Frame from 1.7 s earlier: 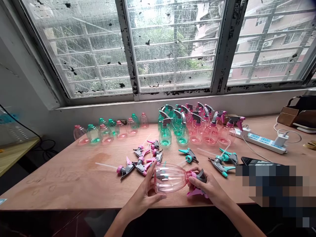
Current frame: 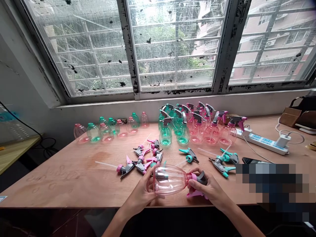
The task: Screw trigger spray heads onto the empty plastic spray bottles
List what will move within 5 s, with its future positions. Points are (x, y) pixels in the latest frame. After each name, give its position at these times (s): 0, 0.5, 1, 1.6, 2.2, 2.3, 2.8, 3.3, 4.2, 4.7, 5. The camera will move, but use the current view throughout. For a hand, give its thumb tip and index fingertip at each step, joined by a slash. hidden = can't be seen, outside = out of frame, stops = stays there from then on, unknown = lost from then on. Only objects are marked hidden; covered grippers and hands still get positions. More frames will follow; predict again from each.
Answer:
left hand: (167, 196)/(162, 164) (169, 198)/(161, 162) (168, 201)/(159, 163) (166, 194)/(157, 161) (165, 194)/(154, 160) stops

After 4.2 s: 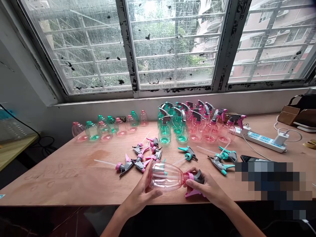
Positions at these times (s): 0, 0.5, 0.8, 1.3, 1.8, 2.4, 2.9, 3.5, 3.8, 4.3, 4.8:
clear pink plastic bottle: (167, 177) (167, 178) (168, 177) (168, 177) (169, 176) (169, 175) (170, 176) (173, 184) (172, 190) (170, 180) (168, 176)
pink and grey trigger spray head: (195, 182) (196, 181) (196, 181) (196, 180) (197, 180) (197, 178) (197, 179) (202, 189) (206, 200) (199, 194) (201, 190)
left hand: (161, 189)/(152, 158) (162, 191)/(152, 159) (165, 193)/(152, 157) (165, 194)/(153, 157) (164, 191)/(152, 157) (165, 191)/(153, 157) (163, 192)/(154, 159) (157, 189)/(159, 171) (166, 215)/(156, 170) (146, 193)/(153, 184) (152, 187)/(154, 171)
right hand: (186, 180)/(185, 178) (185, 182)/(187, 178) (185, 179)/(186, 175) (186, 177)/(186, 174) (186, 177)/(187, 176) (188, 175)/(188, 173) (188, 175)/(189, 173) (191, 182)/(191, 184) (192, 181)/(190, 202) (191, 189)/(187, 193) (188, 193)/(188, 187)

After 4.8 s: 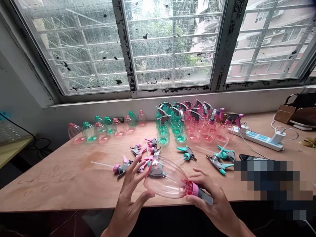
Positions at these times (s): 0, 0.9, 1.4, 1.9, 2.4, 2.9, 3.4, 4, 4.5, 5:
clear pink plastic bottle: (166, 178) (165, 195) (246, 135) (242, 140) (240, 141) stops
pink and grey trigger spray head: (200, 192) (204, 204) (283, 127) (251, 124) (247, 121) (253, 126) stops
clear pink plastic bottle: (129, 124) (129, 124) (129, 124) (129, 124) (129, 124) (129, 124) (133, 125) (132, 119) (108, 164) (114, 165)
pink and grey trigger spray head: (155, 154) (155, 154) (155, 154) (155, 154) (155, 154) (155, 154) (155, 154) (156, 150) (211, 144) (214, 172)
left hand: (150, 189)/(152, 172) (158, 223)/(149, 171) (169, 204)/(165, 171) (166, 200)/(165, 171) (163, 192)/(164, 172) (130, 120)/(127, 115) (137, 118)/(135, 114) (139, 123)/(129, 110) (123, 176)/(120, 143) (128, 173)/(125, 143)
right hand: (187, 195)/(187, 188) (191, 215)/(191, 196) (259, 127)/(277, 125) (236, 113)/(253, 124) (233, 120)/(248, 126) (211, 137)/(212, 124) (154, 179)/(150, 163) (154, 157)/(155, 149) (216, 159)/(215, 131) (221, 176)/(209, 154)

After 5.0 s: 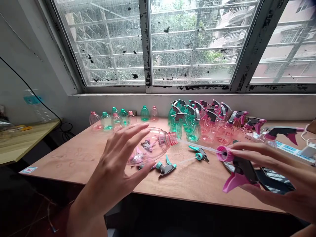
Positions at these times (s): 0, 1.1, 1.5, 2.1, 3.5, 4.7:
clear pink plastic bottle: (150, 147) hidden hidden (189, 152) (183, 174) (184, 173)
pink and grey trigger spray head: (239, 170) hidden hidden (213, 175) (211, 181) (212, 183)
teal and grey trigger spray head: (243, 158) (243, 158) (234, 159) hidden (197, 156) (197, 156)
teal and grey trigger spray head: (233, 168) (233, 168) (227, 168) hidden (182, 158) (182, 158)
left hand: (150, 159)/(152, 131) (221, 153)/(223, 144) (237, 175)/(232, 168) (191, 157)/(190, 146) (177, 191)/(167, 153) (176, 189)/(166, 153)

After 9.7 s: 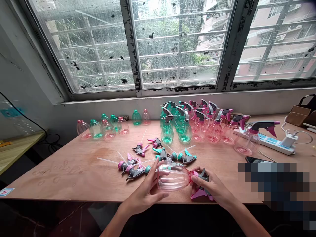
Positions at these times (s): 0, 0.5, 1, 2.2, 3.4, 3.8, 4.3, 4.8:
left hand: (167, 195)/(157, 158) (167, 193)/(157, 157) (168, 192)/(156, 157) (166, 193)/(157, 159) (166, 192)/(156, 157) (167, 194)/(157, 158) (167, 188)/(158, 158) (168, 187)/(158, 159)

